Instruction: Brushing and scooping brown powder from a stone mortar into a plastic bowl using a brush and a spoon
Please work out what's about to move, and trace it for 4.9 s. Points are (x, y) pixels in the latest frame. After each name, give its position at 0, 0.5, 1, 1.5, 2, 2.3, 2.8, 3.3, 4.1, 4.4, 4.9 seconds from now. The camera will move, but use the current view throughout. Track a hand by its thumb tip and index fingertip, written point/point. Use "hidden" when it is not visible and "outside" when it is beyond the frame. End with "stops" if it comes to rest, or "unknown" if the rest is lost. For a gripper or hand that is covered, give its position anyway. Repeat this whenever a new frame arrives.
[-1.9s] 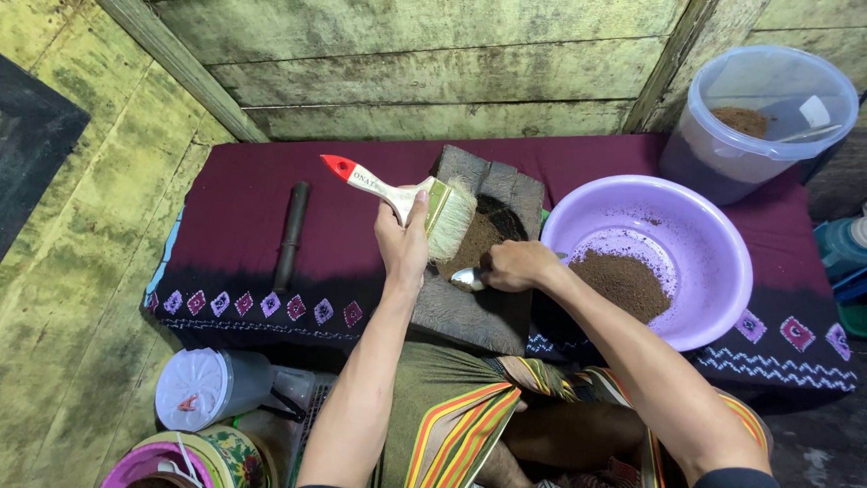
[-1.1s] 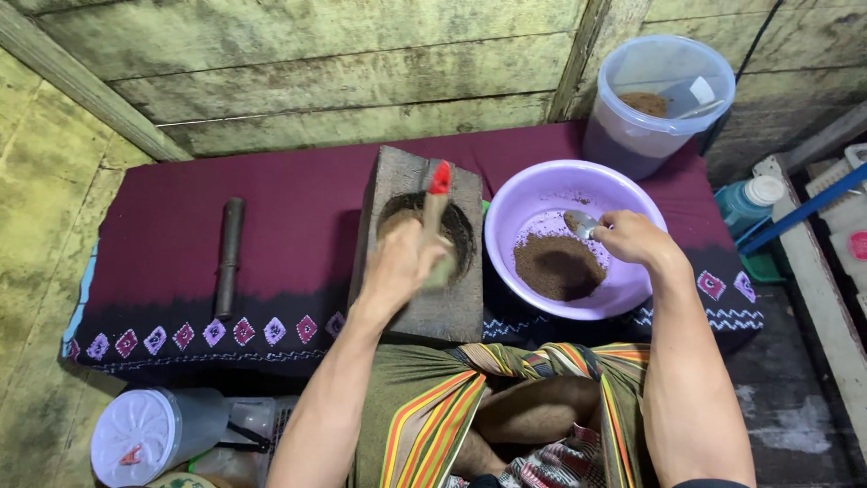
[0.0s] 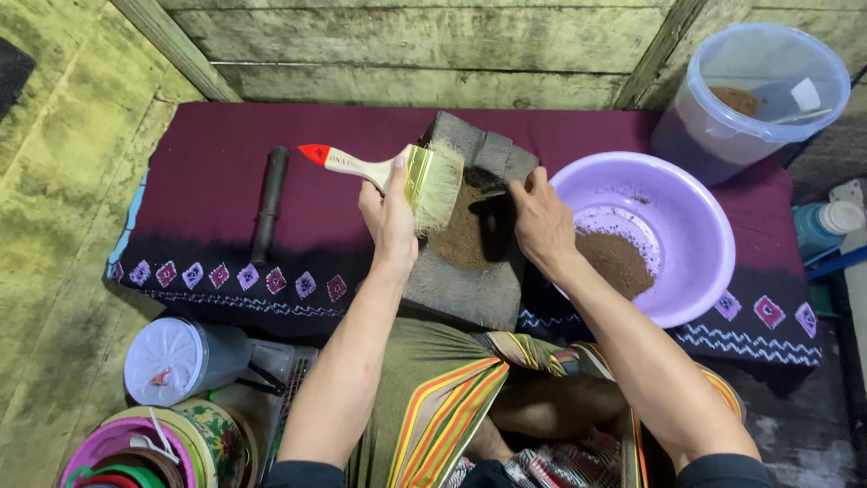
metal spoon: (504, 194) (544, 225) (536, 216) (552, 241) (549, 240) (530, 238) (493, 184) (508, 213) (508, 224) (516, 215) (509, 229)
right hand: (521, 198)/(516, 194) (519, 218)/(506, 207) (510, 203)/(494, 184) (520, 236)/(506, 235) (525, 223)/(512, 212) (518, 239)/(501, 236) (495, 190)/(491, 184) (508, 218)/(490, 208) (502, 226)/(493, 228) (509, 207)/(500, 208) (512, 225)/(514, 230)

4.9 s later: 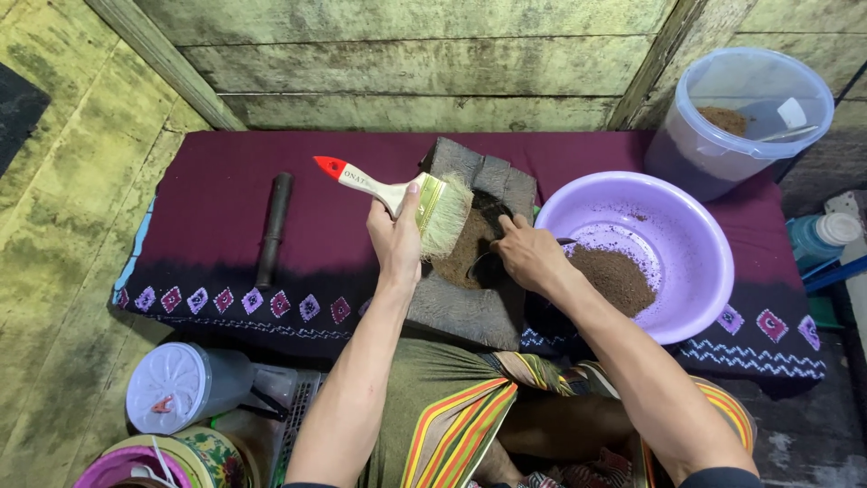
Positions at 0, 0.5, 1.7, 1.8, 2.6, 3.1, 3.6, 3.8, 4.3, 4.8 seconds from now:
paintbrush with red-tipped handle: (402, 199) (401, 201) (420, 207) (444, 220) (490, 233) (424, 196) (411, 196) (405, 198) stops
metal spoon: (508, 248) (501, 260) (486, 253) (513, 241) (621, 250) (554, 208) (488, 221) (489, 231) (485, 263) (488, 224)
left hand: (422, 185)/(412, 187) (422, 187)/(410, 187) (453, 194)/(442, 195) (478, 229)/(462, 219) (498, 240)/(493, 223) (447, 193)/(433, 181) (433, 192)/(417, 185) (426, 191)/(411, 186) stops
right hand: (511, 245)/(514, 249) (508, 259)/(512, 257) (495, 259)/(508, 260) (509, 253)/(517, 255) (625, 253)/(629, 256) (570, 209)/(558, 204) (482, 214)/(477, 213) (478, 226)/(469, 220) (495, 258)/(498, 260) (482, 219)/(476, 214)

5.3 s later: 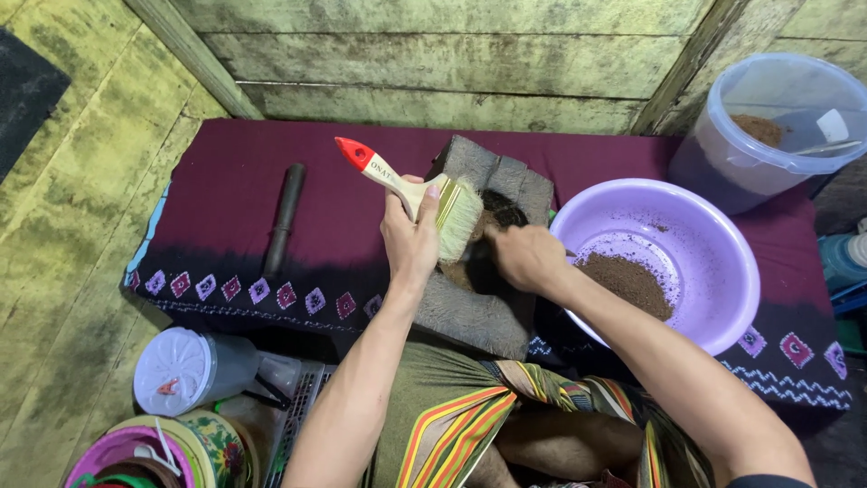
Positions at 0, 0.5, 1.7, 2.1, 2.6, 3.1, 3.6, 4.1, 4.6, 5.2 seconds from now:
paintbrush with red-tipped handle: (416, 197) (413, 198) (409, 198) (408, 200) (402, 202) (393, 195) stops
metal spoon: (507, 244) (493, 237) (490, 214) (489, 235) (489, 229) (483, 250) (477, 238) (479, 218) (479, 218) (478, 235)
left hand: (436, 187)/(425, 184) (431, 189)/(424, 186) (425, 182)/(419, 181) (420, 182)/(413, 183) (410, 182)/(405, 184) (407, 176)/(401, 179) (408, 180)/(398, 181) stops
right hand: (505, 255)/(509, 258) (495, 242)/(485, 238) (504, 224)/(495, 222) (485, 230)/(476, 230) (498, 235)/(492, 223) (499, 244)/(485, 239) (494, 240)/(475, 228) (487, 218)/(481, 220) (484, 224)/(476, 219) (490, 238)/(471, 230)

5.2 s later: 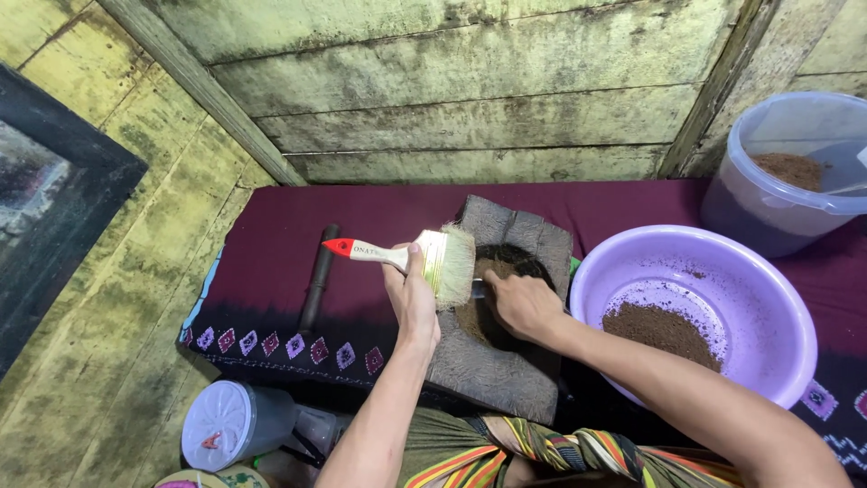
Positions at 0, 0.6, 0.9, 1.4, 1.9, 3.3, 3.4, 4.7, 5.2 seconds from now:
metal spoon: (493, 287) (498, 270) (511, 314) (496, 276) (500, 283) (496, 285) (495, 277) (498, 268) (509, 309)
right hand: (503, 291)/(487, 283) (513, 271)/(503, 264) (512, 316)/(499, 305) (510, 281)/(501, 273) (513, 289)/(508, 277) (510, 291)/(505, 281) (499, 286)/(499, 273) (511, 283)/(504, 273) (517, 311)/(504, 304)

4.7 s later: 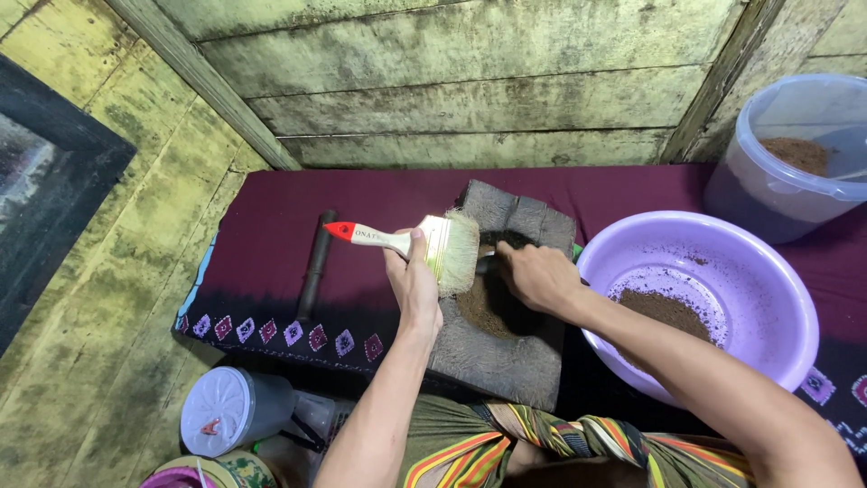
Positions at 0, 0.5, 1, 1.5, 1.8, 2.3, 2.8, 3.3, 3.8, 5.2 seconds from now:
paintbrush with red-tipped handle: (410, 244) (411, 242) (410, 244) (415, 243) (414, 241) (417, 242) (416, 242) (416, 245) (423, 256) (424, 222)
metal spoon: (497, 252) (509, 294) (507, 286) (497, 251) (501, 295) (518, 265) (525, 297) (519, 306) (522, 301) (570, 245)
left hand: (423, 231)/(416, 231) (423, 228)/(416, 229) (422, 229)/(418, 230) (424, 230)/(414, 229) (427, 229)/(420, 228) (431, 230)/(423, 229) (427, 230)/(421, 229) (428, 231)/(422, 230) (439, 248)/(436, 242) (442, 217)/(429, 211)
right hand: (511, 267)/(503, 257) (517, 296)/(503, 288) (518, 285)/(493, 273) (516, 265)/(498, 251) (519, 298)/(508, 298) (530, 270)/(514, 256) (535, 298)/(541, 298) (538, 315)/(549, 317) (532, 312)/(548, 324) (604, 255)/(600, 250)

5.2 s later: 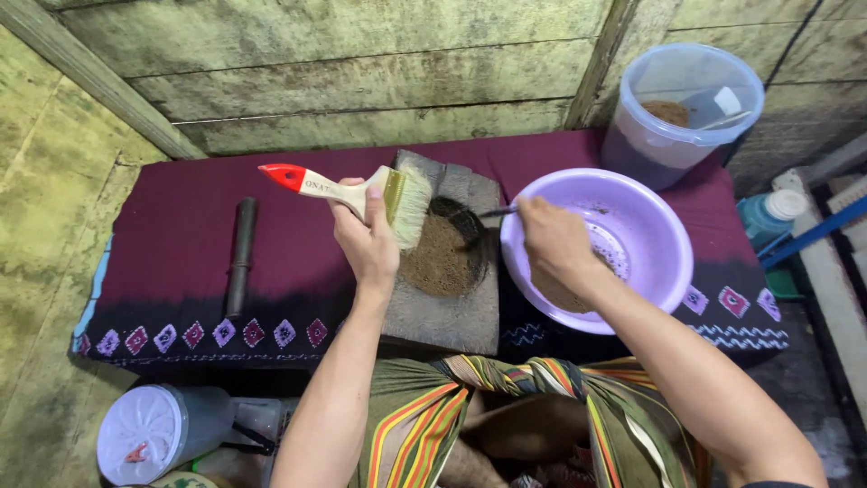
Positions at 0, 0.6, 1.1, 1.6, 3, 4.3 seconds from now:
paintbrush with red-tipped handle: (360, 195) (367, 197) (369, 199) (372, 200) (374, 201) (446, 209)
metal spoon: (500, 211) (474, 229) (472, 229) (482, 269) (432, 281) (600, 242)
left hand: (379, 187)/(364, 184) (378, 186)/(370, 186) (382, 189)/(376, 189) (388, 190)/(380, 189) (386, 191)/(379, 191) (460, 208)/(448, 220)
right hand: (531, 216)/(527, 213) (481, 245)/(468, 230) (483, 244)/(474, 231) (476, 269)/(489, 279) (444, 290)/(462, 291) (611, 243)/(607, 238)

